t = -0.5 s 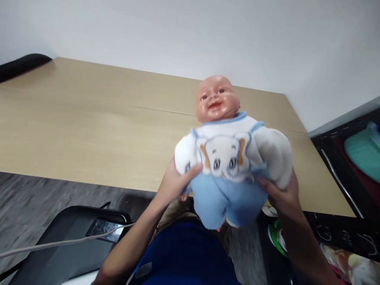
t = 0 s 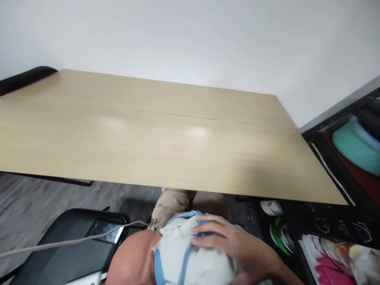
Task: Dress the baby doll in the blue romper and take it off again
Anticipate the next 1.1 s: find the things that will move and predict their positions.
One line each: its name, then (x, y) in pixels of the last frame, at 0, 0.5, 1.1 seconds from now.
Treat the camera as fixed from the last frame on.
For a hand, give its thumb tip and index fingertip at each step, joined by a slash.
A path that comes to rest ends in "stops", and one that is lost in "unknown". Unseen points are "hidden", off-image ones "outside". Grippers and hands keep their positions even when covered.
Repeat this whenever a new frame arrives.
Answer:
baby doll: (181, 253) (176, 249) (173, 255)
blue romper: (190, 222) (209, 228) hidden
right hand: outside/(191, 248) outside/(176, 266) unknown

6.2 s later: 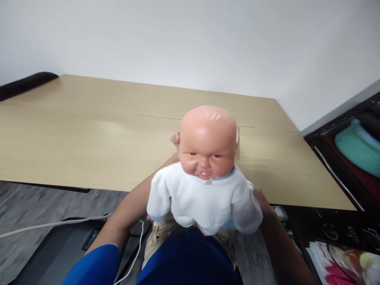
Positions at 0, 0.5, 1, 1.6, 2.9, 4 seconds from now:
baby doll: (205, 194) (198, 162) (197, 147) (196, 139) (196, 140) (196, 135)
right hand: (250, 180)/(226, 176) (221, 140)/(214, 146) (217, 140)/(216, 139) (216, 146)/(221, 138) (216, 145)/(222, 139) (237, 182)/(242, 169)

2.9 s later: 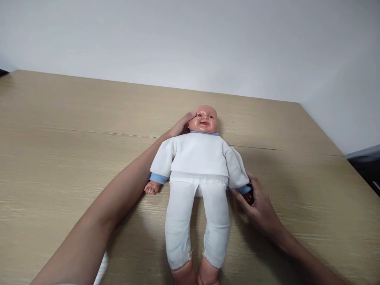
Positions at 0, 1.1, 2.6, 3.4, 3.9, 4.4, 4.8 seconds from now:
baby doll: (199, 176) (199, 240) stops
blue romper: hidden hidden outside hidden outside (212, 210) (216, 211)
right hand: (233, 188)/(238, 171) (277, 276)/(286, 249) outside unknown

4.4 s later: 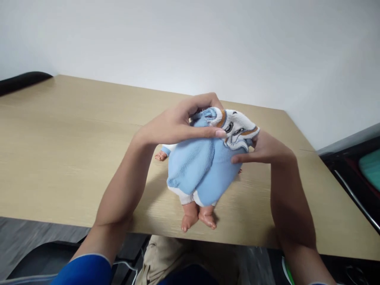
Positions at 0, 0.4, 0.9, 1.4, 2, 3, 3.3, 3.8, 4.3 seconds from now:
blue romper: (208, 157) (209, 155) (210, 157) (217, 151) (223, 155) (203, 199) (203, 187) (201, 191) (197, 198)
left hand: (229, 138)/(218, 127) (217, 145)/(211, 135) (207, 161)/(210, 147) (190, 175)/(196, 153) (211, 149)/(203, 158) (188, 195)/(192, 183) (191, 180)/(194, 172) (190, 190)/(191, 176) (190, 203)/(187, 195)

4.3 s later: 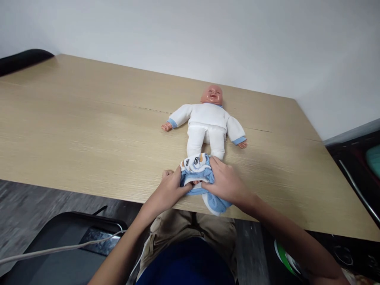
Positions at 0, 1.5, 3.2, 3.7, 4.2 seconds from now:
blue romper: (201, 178) (209, 167) (219, 165) (220, 161) (222, 159)
left hand: (193, 182)/(191, 175) (211, 159)/(209, 151) (216, 165)/(213, 159) (217, 165)/(217, 162) (211, 170)/(211, 162)
right hand: (197, 180)/(201, 165) (217, 159)/(217, 154) (232, 163)/(220, 157) (235, 155)/(226, 158) unknown

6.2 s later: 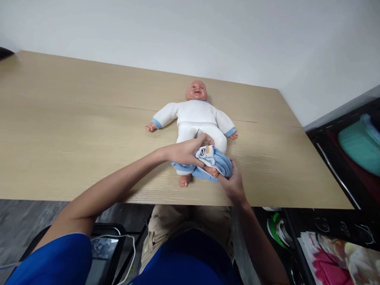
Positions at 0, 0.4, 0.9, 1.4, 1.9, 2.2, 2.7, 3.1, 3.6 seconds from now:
blue romper: (208, 164) (205, 157) (197, 154) (194, 152) (195, 153) (195, 139) (195, 140) (197, 143) (197, 144)
left hand: (205, 167)/(213, 148) (200, 164)/(201, 154) (182, 154)/(184, 147) (180, 141)/(181, 140) (181, 136)/(178, 137) (184, 117)/(179, 119) (186, 120)/(183, 121) (185, 119)/(178, 126) (179, 128)/(178, 127)
right hand: (210, 171)/(218, 159) (215, 165)/(215, 158) (216, 137)/(216, 142) (210, 143)/(208, 140) (213, 141)/(216, 145) (214, 119)/(217, 125) (212, 124)/(216, 127) (211, 122)/(211, 128) (215, 134)/(214, 135)

